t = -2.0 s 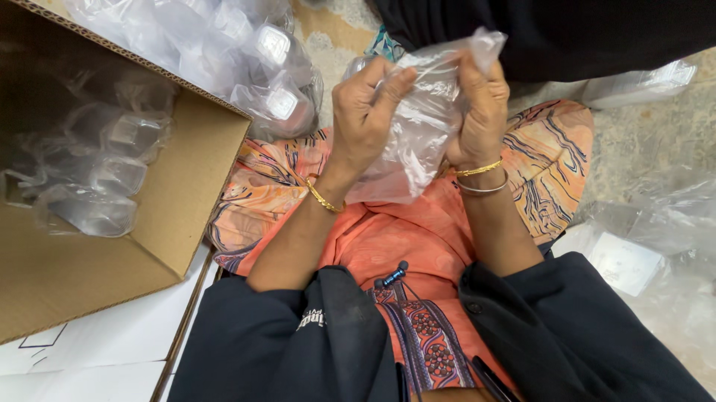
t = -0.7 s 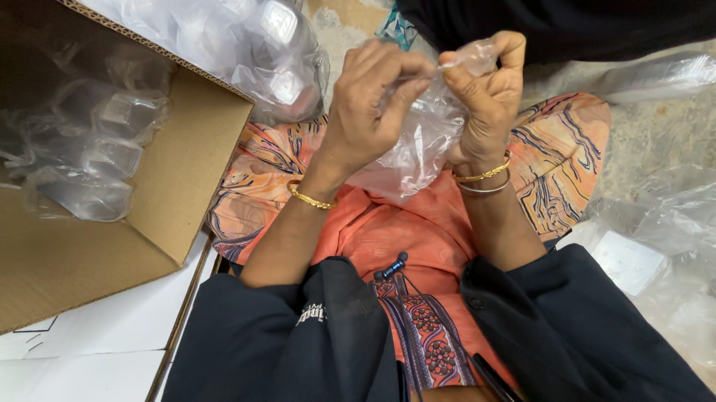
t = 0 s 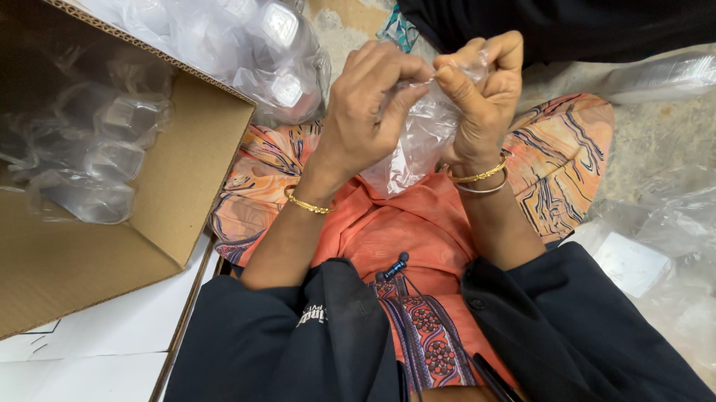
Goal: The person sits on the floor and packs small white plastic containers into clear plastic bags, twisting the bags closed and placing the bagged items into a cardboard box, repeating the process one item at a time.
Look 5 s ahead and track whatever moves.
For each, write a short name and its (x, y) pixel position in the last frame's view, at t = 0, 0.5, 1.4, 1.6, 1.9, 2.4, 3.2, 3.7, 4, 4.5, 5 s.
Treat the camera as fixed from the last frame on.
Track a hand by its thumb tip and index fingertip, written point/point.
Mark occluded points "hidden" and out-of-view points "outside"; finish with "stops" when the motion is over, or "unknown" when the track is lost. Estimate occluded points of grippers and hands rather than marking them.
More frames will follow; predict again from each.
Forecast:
clear plastic bag: (416, 136) (403, 149) (405, 126) (405, 130) (411, 123) (401, 134) (404, 123) (404, 125) (409, 131) (413, 131) (409, 127)
bagged stack of plastic containers: hidden hidden (381, 74) (381, 80) (377, 75) (376, 84) (406, 65) (410, 66) (406, 67) (427, 67) (412, 72)
bagged stack of plastic containers: (289, 93) (289, 93) (289, 93) (289, 93) (289, 93) (289, 93) (296, 88) (355, 67) (400, 34) (439, 44) (417, 51)
left hand: (426, 80)/(416, 73) (429, 103)/(415, 101) (352, 76)/(343, 66) (351, 79)/(341, 68) (375, 109)/(332, 66) (353, 112)/(338, 69) (322, 104)/(275, 79) (368, 93)/(335, 40) (408, 91)/(387, 32) (413, 90)/(408, 19) (401, 94)/(398, 27)
right hand: (440, 69)/(477, 60) (452, 62)/(439, 83) (385, 65)/(391, 61) (395, 69)/(395, 56) (413, 70)/(415, 36) (374, 106)/(371, 79) (388, 96)/(394, 63) (391, 101)/(389, 63) (397, 97)/(396, 59) (417, 93)/(417, 52) (385, 96)/(404, 50)

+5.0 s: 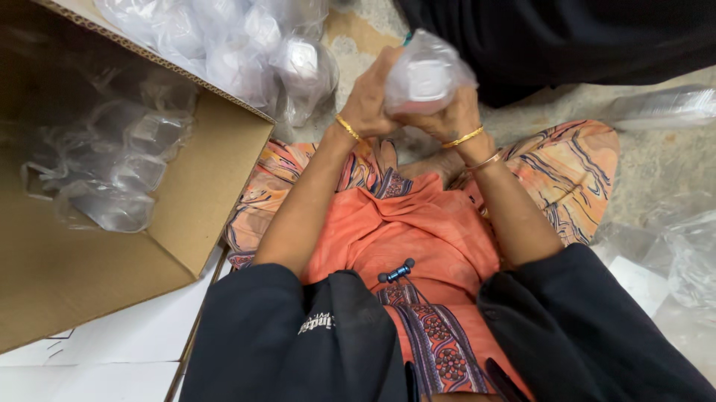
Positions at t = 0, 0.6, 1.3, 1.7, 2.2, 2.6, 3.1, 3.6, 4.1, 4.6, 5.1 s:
clear plastic bag: (418, 146) (413, 141) (396, 140) (405, 142) (409, 152) (400, 155) (398, 156) (392, 138) (319, 88) (316, 61) (334, 82)
bagged stack of plastic containers: (423, 95) (430, 89) (229, 147) (139, 98) (124, 79) (124, 79) (124, 79) hidden hidden hidden hidden
bagged stack of plastic containers: (428, 76) (442, 69) (91, 142) (99, 108) (108, 64) (108, 64) (108, 64) hidden hidden hidden hidden
bagged stack of plastic containers: (304, 69) (304, 69) (304, 69) (304, 69) (305, 55) (315, 58) (268, 26) outside (271, 19) (263, 1) (290, 35)
left hand: (411, 114)/(411, 52) (425, 113)/(398, 59) (265, 162)/(261, 145) (113, 55)/(96, 51) (335, 56)/(282, 32) (345, 70)/(292, 55) (281, 30)/(226, 2) (263, 28)/(180, 9) (281, 52)/(249, 15) (304, 60)/(269, 24) (340, 86)/(330, 61)
right hand: (396, 116)/(415, 74) (414, 104)/(427, 84) (398, 146)/(404, 105) (413, 141)/(418, 115) (410, 134)/(415, 125) (401, 135)/(403, 126) (397, 138)/(400, 128) (384, 110)/(387, 95) (276, 71)/outside (268, 55)/outside (305, 79)/outside

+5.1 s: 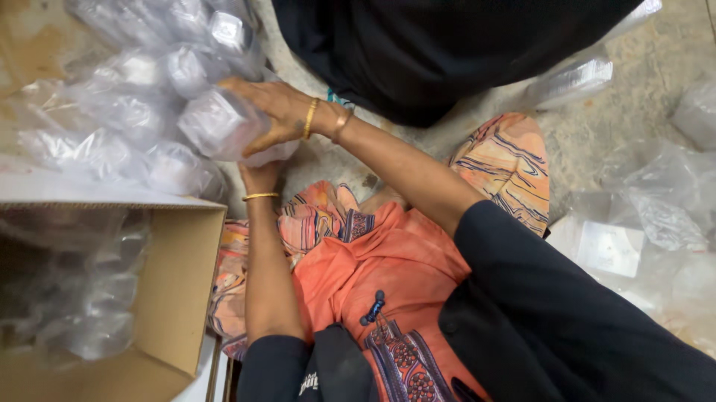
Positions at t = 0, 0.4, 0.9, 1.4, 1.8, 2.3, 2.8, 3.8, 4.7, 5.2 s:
clear plastic bag: (274, 151) (284, 258) (255, 267) (290, 245) (333, 195) (339, 204) (353, 206) (343, 205) (361, 192) (357, 182)
bagged stack of plastic containers: (224, 123) (213, 231) (126, 273) (88, 234) hidden hidden hidden hidden hidden hidden
bagged stack of plastic containers: (190, 69) hidden hidden hidden hidden (185, 65) (286, 118) hidden (274, 92) (317, 113)
left hand: (288, 148)/(271, 130) (320, 223)/(312, 215) (207, 275)/(151, 288) (109, 239)/(71, 247) (239, 70)/(180, 45) (214, 62)/(151, 46) (302, 130)/(264, 100) unknown
right hand: (248, 157)/(214, 81) (268, 265)/(209, 188) (99, 256)/(103, 214) (289, 193)/(275, 190) (375, 171)/(369, 145) (373, 173)/(369, 169) (377, 162)/(373, 159) (373, 160)/(369, 155) (336, 141)/(343, 96) (318, 144)/(310, 82)

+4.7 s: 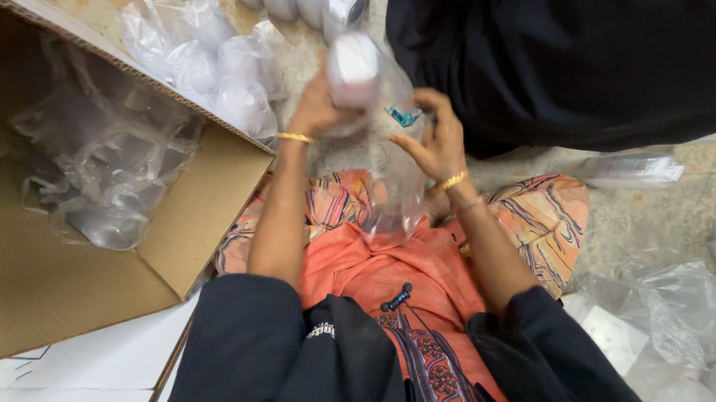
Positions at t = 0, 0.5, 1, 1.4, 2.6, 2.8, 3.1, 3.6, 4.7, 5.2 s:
clear plastic bag: (397, 195) (399, 186) (356, 232) (199, 220) (366, 207) (374, 209) (373, 219) (368, 223) (366, 217) (347, 124)
bagged stack of plastic containers: (356, 73) (386, 107) (275, 136) (85, 178) (78, 176) stops
bagged stack of plastic containers: (244, 106) (244, 106) (244, 106) (244, 106) (244, 106) (244, 106) (244, 106) (262, 100) (252, 40) (318, 55)
left hand: (364, 111)/(348, 52) (386, 143)/(375, 104) (340, 208)/(323, 175) (179, 207)/(160, 201) (119, 167)/(95, 177) (325, 135)/(297, 116) (292, 84)/(230, 81) (290, 89)/(241, 100) (277, 27)/(206, 30) (322, 84)/(313, 62)
right hand: (394, 139)/(419, 100) (377, 136)/(394, 75) (294, 191)/(284, 110) (144, 187)/(151, 143) (398, 165)/(386, 165) (404, 165)/(398, 162) (395, 184)/(392, 174) (384, 186)/(384, 180) (386, 175)/(385, 165) (338, 90)/(350, 20)

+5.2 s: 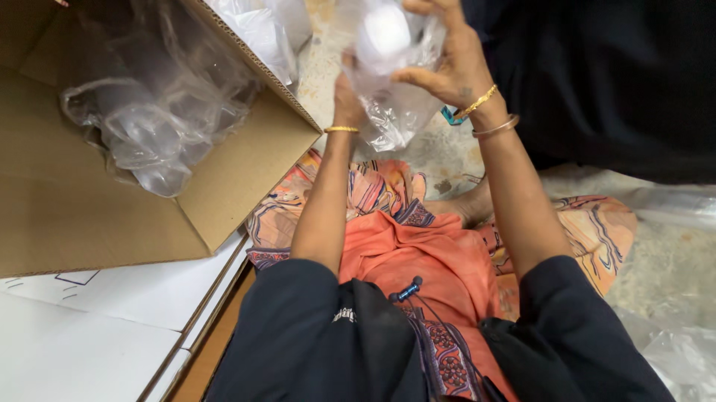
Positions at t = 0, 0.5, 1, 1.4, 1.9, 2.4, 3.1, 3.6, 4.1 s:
clear plastic bag: (397, 114) (395, 122) (355, 207) (220, 222) (377, 213) (382, 220) (393, 185) (384, 188) (388, 178)
bagged stack of plastic containers: (386, 39) (402, 60) (342, 112) (134, 141) (133, 143) (133, 143) hidden hidden hidden
left hand: (375, 70)/(369, 48) (410, 96)/(400, 60) (382, 187)/(374, 154) (210, 207)/(191, 188) (240, 188)/(211, 175) outside unknown
right hand: (394, 78)/(421, 8) (394, 104)/(397, 36) (359, 188)/(349, 117) (201, 184)/(200, 126) (406, 176)/(403, 174) (417, 193)/(416, 188) (428, 188)/(428, 192) (418, 192)/(417, 194) (416, 191)/(416, 189)

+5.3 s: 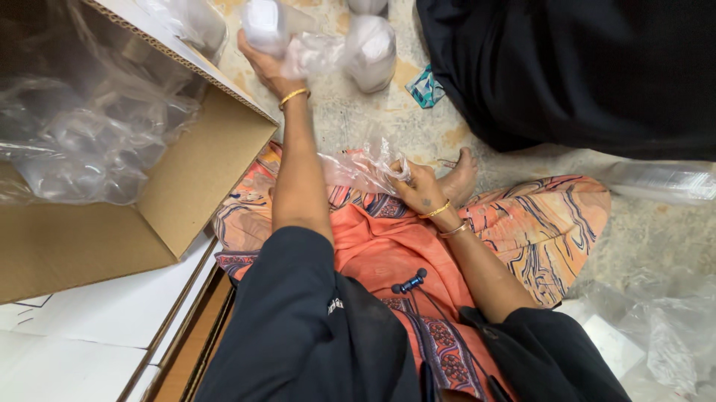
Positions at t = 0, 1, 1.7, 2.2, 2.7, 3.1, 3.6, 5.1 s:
clear plastic bag: (364, 168) (379, 169) (385, 164) (381, 154) (378, 154) (388, 187) (384, 217) (367, 243)
bagged stack of plastic containers: (369, 51) (380, 44) (390, 74) (246, 137) hidden hidden hidden hidden
bagged stack of plastic containers: (268, 27) (385, 4) (393, 37) (147, 78) hidden hidden hidden hidden
left hand: (296, 31)/(240, 21) (396, 66)/(358, 17) (386, 86)/(364, 43) (288, 172)/(270, 139) unknown
right hand: (392, 178)/(390, 173) (392, 180)/(389, 171) (405, 175)/(396, 163) (407, 160)/(400, 153) (401, 155)/(400, 150) (397, 161)/(407, 159) (436, 158)/(438, 145) (421, 155)/(430, 146)

